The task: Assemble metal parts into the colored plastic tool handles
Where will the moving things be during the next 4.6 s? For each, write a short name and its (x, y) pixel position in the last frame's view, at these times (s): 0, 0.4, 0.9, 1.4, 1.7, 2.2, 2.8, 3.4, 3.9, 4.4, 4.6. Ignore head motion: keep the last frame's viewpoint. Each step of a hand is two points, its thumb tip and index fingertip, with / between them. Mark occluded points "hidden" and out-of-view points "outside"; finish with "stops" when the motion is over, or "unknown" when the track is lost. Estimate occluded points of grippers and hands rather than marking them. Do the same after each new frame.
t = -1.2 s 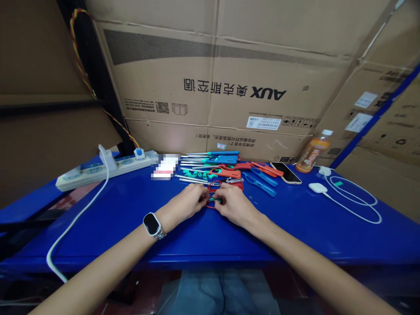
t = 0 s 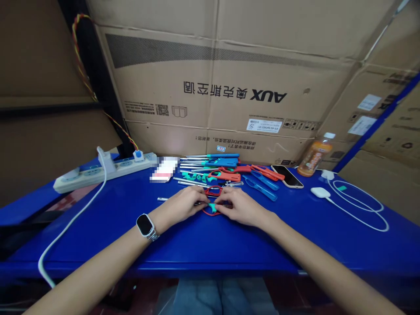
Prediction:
red handle cover half: (217, 190) (217, 190) (218, 192) (220, 187) (220, 190) (216, 203) (215, 205) (217, 202) (214, 204) stops
left hand: (207, 205)/(209, 207) (207, 216)/(208, 209) (209, 214)/(208, 205) (208, 177)/(204, 180) (209, 182)/(201, 192) (203, 206)/(203, 201) (200, 206)/(199, 205) (201, 201)/(199, 199) (196, 206)/(197, 203) (209, 213)/(209, 204) (207, 214)/(206, 204)
right hand: (216, 208)/(214, 206) (218, 211)/(216, 211) (219, 195)/(218, 187) (220, 188)/(218, 188) (220, 194)/(216, 188) (217, 213)/(217, 202) (217, 211)/(217, 207) (221, 210)/(220, 206) (218, 211)/(220, 207) (215, 209)/(214, 202) (215, 195)/(215, 193)

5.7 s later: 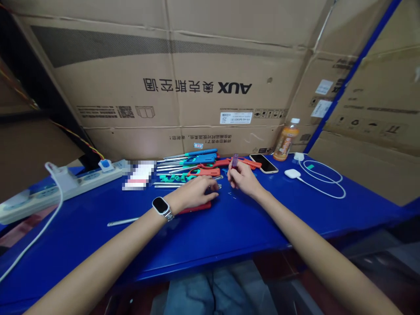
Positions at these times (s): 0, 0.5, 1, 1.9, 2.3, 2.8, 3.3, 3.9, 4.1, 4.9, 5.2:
red lighter body with metal nozzle: (187, 210) (187, 210) (187, 210) (187, 210) (187, 210) (187, 210) (187, 210) (193, 204) stops
small purple-handled screwdriver: (234, 164) (248, 165) (215, 169) (206, 171) (210, 169) (216, 164) (215, 165) (213, 168) (212, 170) (211, 171) (215, 169)
left hand: (219, 195)/(218, 194) (230, 193)/(231, 196) (200, 192)/(203, 197) (190, 195)/(192, 195) (195, 191)/(194, 193) (198, 186)/(197, 189) (199, 187)/(197, 189) (209, 207)/(206, 197) (206, 206)/(202, 204) (205, 206)/(201, 203) (208, 198)/(204, 194)
right hand: (230, 173)/(230, 172) (240, 170)/(243, 172) (208, 178)/(211, 173) (196, 176)/(202, 173) (197, 172)/(205, 170) (202, 166)/(210, 166) (201, 167)/(210, 166) (202, 174)/(208, 174) (202, 176)/(207, 176) (200, 178)/(204, 178) (202, 173)/(208, 173)

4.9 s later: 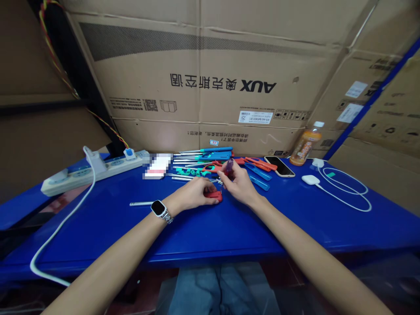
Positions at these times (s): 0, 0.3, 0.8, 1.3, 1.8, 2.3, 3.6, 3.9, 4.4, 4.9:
left hand: (219, 201)/(215, 198) (222, 194)/(218, 189) (219, 191)/(217, 195) (220, 191)/(216, 196) (213, 189)/(218, 188) (212, 174)/(216, 174) (227, 162)/(230, 162) (230, 162)/(230, 165) stops

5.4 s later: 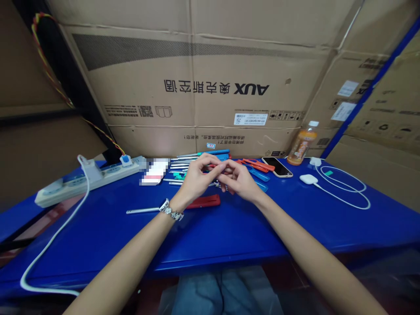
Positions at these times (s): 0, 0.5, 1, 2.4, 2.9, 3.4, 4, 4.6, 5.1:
red lighter body with metal nozzle: (197, 202) (197, 202) (198, 202) (195, 203) (196, 202) (197, 199) (204, 181) (206, 152) (205, 153)
red handle cover half: (203, 201) (203, 201) (204, 201) (202, 201) (202, 202) (202, 198) (207, 181) (209, 152) (207, 152)
small purple-handled screwdriver: (221, 171) (221, 171) (223, 170) (226, 166) (229, 195) (229, 204) stops
left hand: (224, 166)/(223, 170) (226, 166)/(225, 170) (209, 205)/(209, 199) (208, 210)/(210, 195) (192, 209)/(195, 199) (192, 193)/(196, 195) (204, 184)/(205, 183) (195, 155)/(202, 152) (195, 158)/(201, 156)
right hand: (214, 176)/(220, 173) (216, 176)/(221, 173) (212, 173)/(223, 170) (220, 161)/(228, 166) (217, 192)/(218, 193) (210, 197)/(213, 196) (216, 187)/(211, 184) (217, 156)/(210, 150) (220, 157)/(213, 152)

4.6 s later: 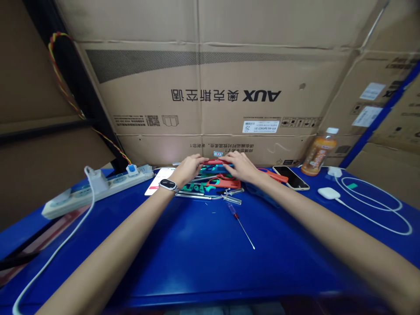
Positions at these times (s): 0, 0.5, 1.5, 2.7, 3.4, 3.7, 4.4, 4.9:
red handle cover half: (216, 162) (214, 161) (220, 170) stops
blue handle shell half: hidden hidden (269, 194) (219, 217) (211, 221) stops
blue handle shell half: hidden hidden (279, 189) (247, 195) (219, 187) (216, 192) (220, 196) (216, 206)
metal nozzle tube with valve assembly: (196, 196) (196, 196) (196, 196) (196, 196) (196, 196) (196, 196) (196, 196) (210, 207)
left hand: (202, 164)/(209, 161) (202, 167)/(208, 165) (250, 192)/(256, 187) (208, 226)/(207, 214) (195, 196)/(198, 195) (203, 199)/(204, 199) (202, 198)/(206, 198) (204, 206)/(205, 206)
right hand: (225, 165)/(217, 159) (228, 166)/(220, 161) (264, 197)/(261, 187) (244, 194)/(243, 188) (222, 188)/(220, 184) (225, 190)/(223, 189) (229, 198)/(228, 195) (230, 187)/(227, 186)

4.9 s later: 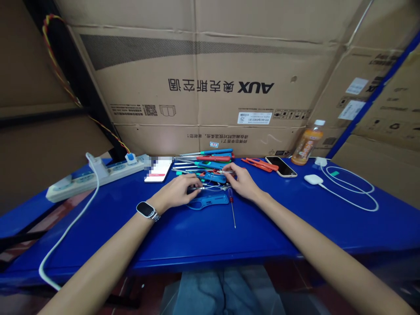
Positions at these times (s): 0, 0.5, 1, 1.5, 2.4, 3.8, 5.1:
metal nozzle tube with valve assembly: (206, 188) (201, 193) (200, 193) (198, 189) (205, 178) (200, 184) (195, 195)
left hand: (200, 190)/(202, 190) (201, 185)/(201, 186) (201, 178)/(208, 172) (198, 175)/(204, 171) (206, 180)/(209, 179) (207, 183)/(208, 184) (202, 199)/(202, 192)
right hand: (225, 173)/(221, 173) (221, 171)/(217, 169) (219, 173)/(220, 171) (218, 175)/(224, 179) (214, 178)/(214, 178) (210, 176)/(217, 189) (209, 197)/(209, 199)

